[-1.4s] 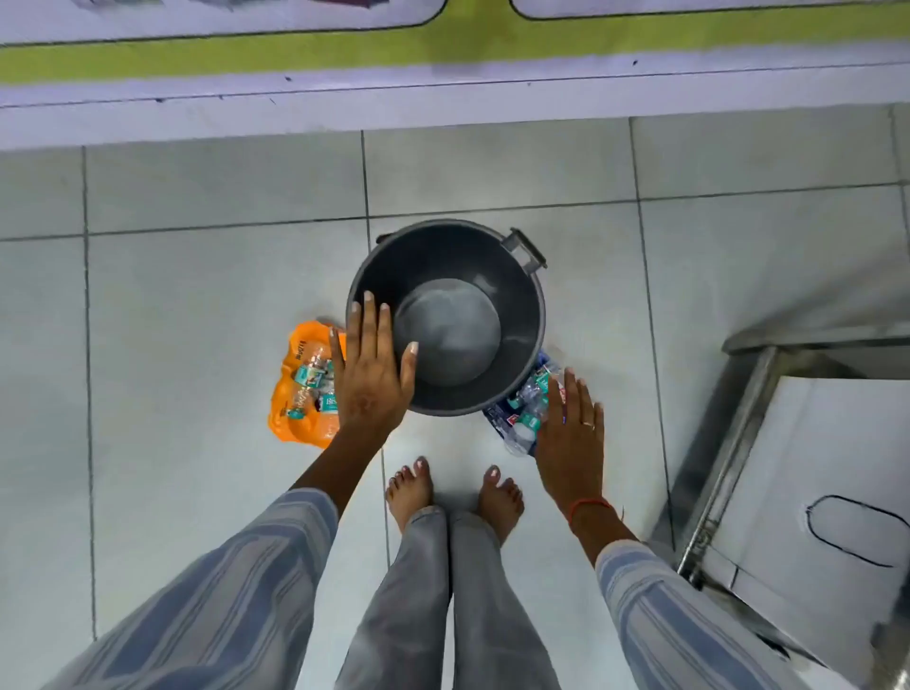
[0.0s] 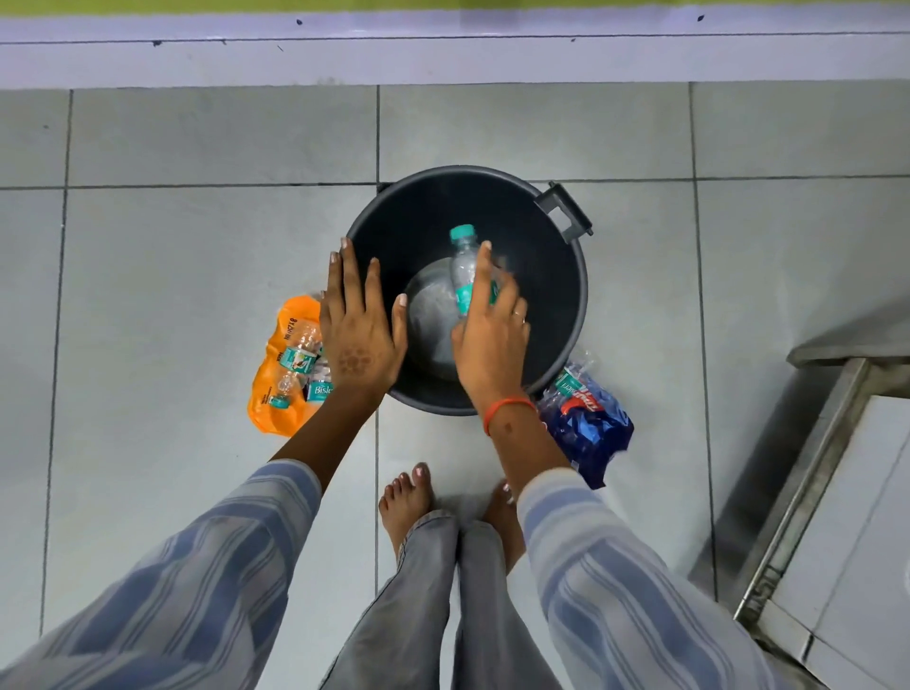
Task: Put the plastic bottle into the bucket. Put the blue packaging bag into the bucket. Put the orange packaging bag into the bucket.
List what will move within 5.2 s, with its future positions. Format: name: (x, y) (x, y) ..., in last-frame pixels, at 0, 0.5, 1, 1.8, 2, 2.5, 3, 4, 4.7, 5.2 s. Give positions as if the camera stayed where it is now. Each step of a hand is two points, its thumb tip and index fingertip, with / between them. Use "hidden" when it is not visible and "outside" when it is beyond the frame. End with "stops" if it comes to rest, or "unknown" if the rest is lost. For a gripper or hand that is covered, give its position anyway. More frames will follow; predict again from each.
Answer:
clear plastic bottle with teal label: (468, 277) (455, 319) (455, 319) (455, 319) (455, 319) (455, 319) (455, 319) hidden hidden hidden
clear plastic bottle with teal label: (569, 381) (569, 381) (578, 358) (461, 303) (461, 303) (461, 303) (461, 303) hidden hidden hidden
blue packaging bag: (586, 427) (586, 427) (586, 427) (586, 427) (586, 427) (577, 415) (591, 252) (448, 293) stops
clear plastic bottle with teal label: (320, 387) (320, 387) (320, 387) (320, 387) (320, 387) (320, 387) (320, 387) hidden (328, 371) (282, 334)
left hand: (396, 294)/(367, 264) (399, 300)/(378, 280) (395, 300)/(376, 278) (402, 306)/(373, 274) (402, 303)/(373, 270) (398, 298)/(359, 263) (397, 301)/(358, 266) (346, 368)/(314, 346) (369, 423)/(347, 397) (307, 336)/(279, 298)
right hand: (446, 317)/(488, 244) (575, 365)/(580, 357) (565, 380)/(581, 380) (561, 279)/(588, 254) (611, 369)/(619, 368) (553, 439)/(556, 413) (553, 393)/(566, 336) (537, 285)/(569, 246) (532, 290)/(561, 247) (530, 293)/(553, 250)

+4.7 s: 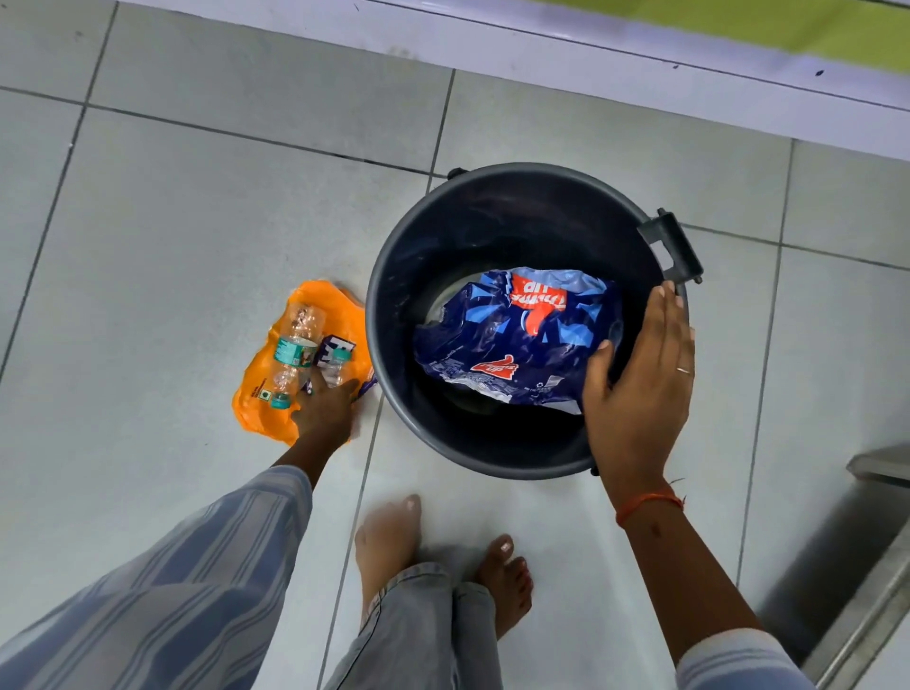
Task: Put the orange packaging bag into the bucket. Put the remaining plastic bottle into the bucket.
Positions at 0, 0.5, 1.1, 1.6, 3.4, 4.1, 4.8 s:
clear plastic bottle with teal label: (331, 370) (292, 324) (487, 313) (445, 305) stops
orange packaging bag: (301, 364) (301, 364) (301, 364) (301, 364) (520, 305) (452, 300) (452, 300)
clear plastic bottle with teal label: (294, 353) (294, 353) (294, 353) (294, 353) (294, 353) (241, 413) (206, 309)
left hand: (366, 441)/(347, 406) (324, 336)/(299, 281) (503, 322)/(497, 247) (422, 452)/(395, 464) (519, 411)/(521, 332) (315, 396)/(266, 378) (363, 419)/(326, 357)
right hand: (613, 338)/(663, 293) (613, 341)/(651, 295) (609, 348)/(647, 297) (612, 341)/(651, 295) (639, 350)/(691, 298) (636, 357)/(680, 298) (606, 339)/(646, 282)

